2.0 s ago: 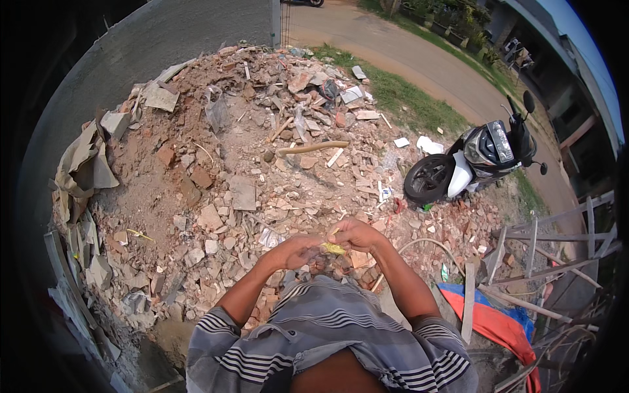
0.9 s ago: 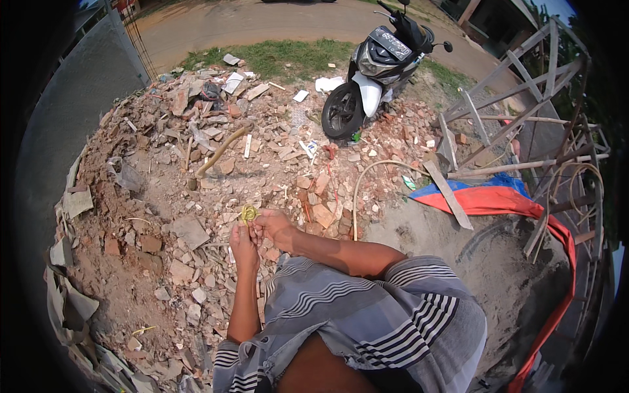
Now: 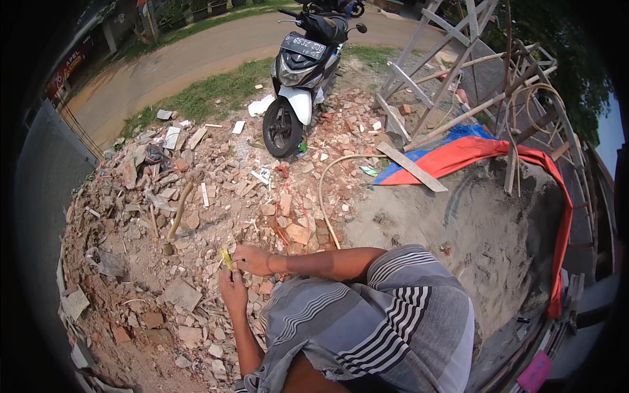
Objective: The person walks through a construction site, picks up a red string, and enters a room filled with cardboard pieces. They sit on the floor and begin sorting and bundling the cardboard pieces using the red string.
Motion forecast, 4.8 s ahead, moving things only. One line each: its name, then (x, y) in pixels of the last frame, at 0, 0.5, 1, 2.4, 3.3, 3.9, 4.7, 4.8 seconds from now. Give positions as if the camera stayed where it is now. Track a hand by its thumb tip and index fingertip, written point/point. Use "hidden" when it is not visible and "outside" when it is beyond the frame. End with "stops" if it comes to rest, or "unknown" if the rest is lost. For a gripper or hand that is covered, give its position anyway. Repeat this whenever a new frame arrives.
yellow string bundle: (227, 259) (233, 245) (239, 239) (250, 236) (248, 236) (247, 242) (243, 247) (246, 248)
left hand: (237, 275)/(236, 271) (242, 258)/(242, 255) (244, 251)/(240, 244) (249, 247)/(247, 242) (251, 241)/(251, 237) (238, 239)/(248, 242) (235, 246)/(242, 254) (237, 246)/(244, 251)
right hand: (236, 265)/(236, 263) (243, 251)/(244, 249) (249, 244)/(252, 243) (259, 242)/(258, 238) (258, 240)/(256, 232) (260, 252)/(257, 248) (255, 264)/(258, 261) (257, 265)/(260, 263)

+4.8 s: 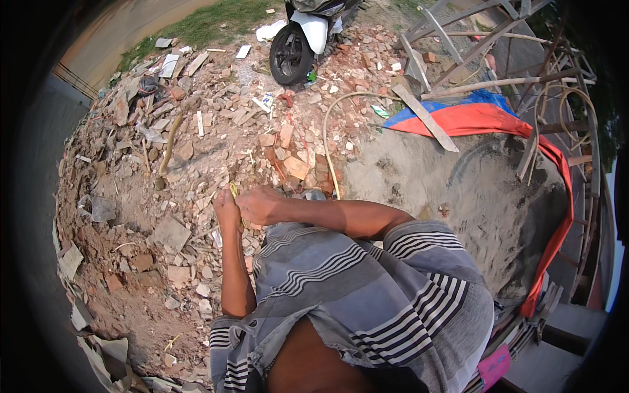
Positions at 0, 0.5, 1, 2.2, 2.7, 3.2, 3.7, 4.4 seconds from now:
yellow string bundle: (234, 191) (265, 185) (336, 155) (385, 78) (380, 78) (361, 18) (352, 12) hidden
left hand: (226, 188)/(233, 193) (257, 176)/(260, 190) (253, 146)/(257, 156) (269, 27)/(268, 34) (251, 23)/(251, 30) outside outside outside
right hand: (244, 213)/(248, 209) (273, 194)/(279, 185) (336, 163)/(338, 159) (380, 76)/(383, 81) (376, 78)/(379, 82) (358, 15)/(362, 21) (352, 11)/(354, 14) outside

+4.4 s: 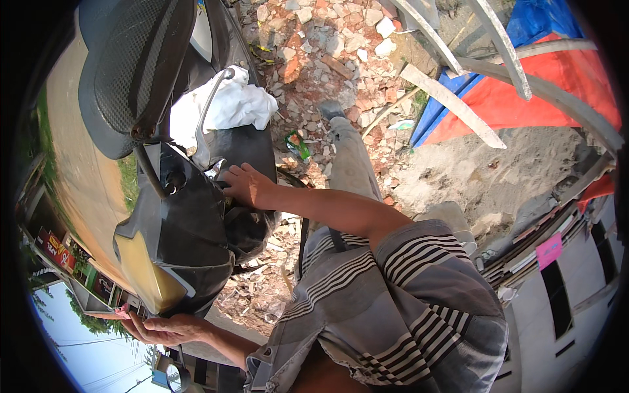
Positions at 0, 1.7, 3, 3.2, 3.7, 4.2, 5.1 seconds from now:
left hand: (145, 327)/(130, 311) (341, 257)/(352, 256) (317, 311)/(313, 302) (308, 327)/(302, 318) (322, 346)/(311, 335) (362, 280)/(364, 274) (416, 241)/(416, 238)
right hand: (236, 196)/(228, 191) (297, 234)/(284, 228) (292, 302)/(293, 284) (308, 343)/(306, 334) (297, 311)/(298, 301) (315, 323)/(323, 312) (313, 288)/(314, 281)

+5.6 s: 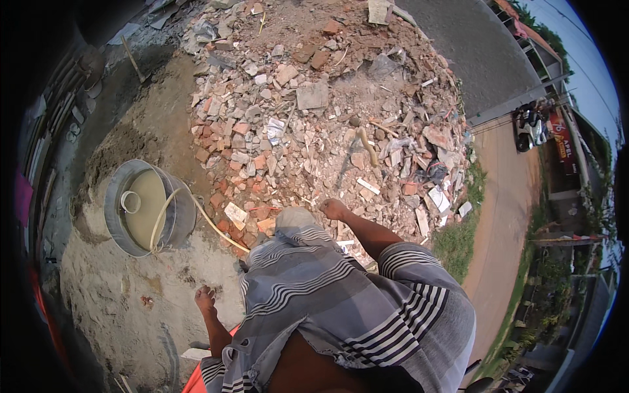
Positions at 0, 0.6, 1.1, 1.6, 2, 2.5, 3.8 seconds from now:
red plastic string: hidden hidden hidden hidden (258, 202) (258, 202) (234, 117)
left hand: (204, 285)/(205, 287) (215, 311)/(210, 310) (171, 276)/(172, 278) (205, 296)/(207, 300) (223, 297)/(225, 299) (218, 274)/(223, 277) (251, 254)/(245, 258)
right hand: (320, 206)/(325, 210) (296, 212)/(297, 211) (299, 202)/(302, 202) (317, 230)/(319, 233) (330, 211)/(332, 216) (290, 206)/(292, 205) (262, 134)/(261, 144)

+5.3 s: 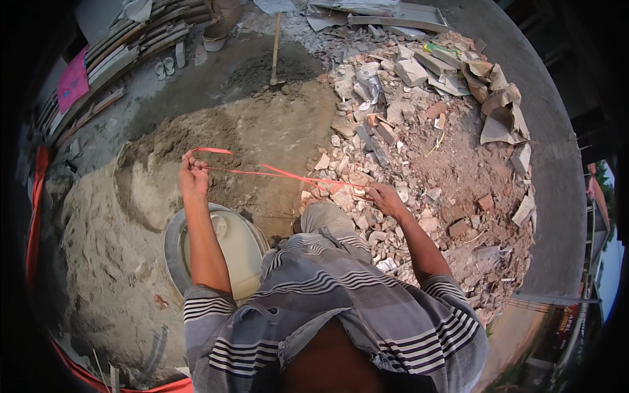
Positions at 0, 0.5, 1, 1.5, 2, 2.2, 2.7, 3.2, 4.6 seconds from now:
red plastic string: (285, 174) (294, 92) (303, 49) (302, 29) (348, 5) (356, 2) outside outside outside
left hand: (182, 155)/(189, 150) (175, 102)/(183, 101) (221, 83)/(225, 83) (244, 39)/(247, 41) (322, 20)/(321, 23) (332, 11)/(331, 14) outside outside outside
right hand: (367, 189)/(369, 193) (362, 125)/(363, 118) (361, 68)/(360, 61) (364, 68)/(363, 64) (350, 32)/(356, 28) (354, 26)/(355, 24) (359, 9)/(357, 10) outside outside

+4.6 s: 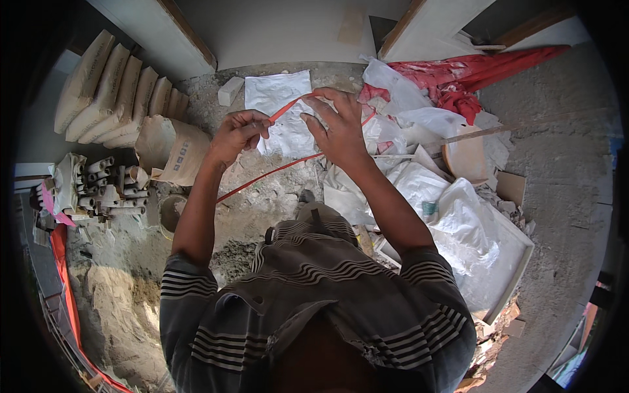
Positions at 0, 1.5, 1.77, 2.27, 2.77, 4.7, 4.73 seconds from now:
red plastic string: (289, 106) (244, 2) outside outside outside hidden hidden
left hand: (264, 127)/(269, 125) outside outside (184, 2)/(187, 4) (131, 101)/(130, 104) outside outside
right hand: (308, 116)/(308, 101) outside outside outside outside unknown

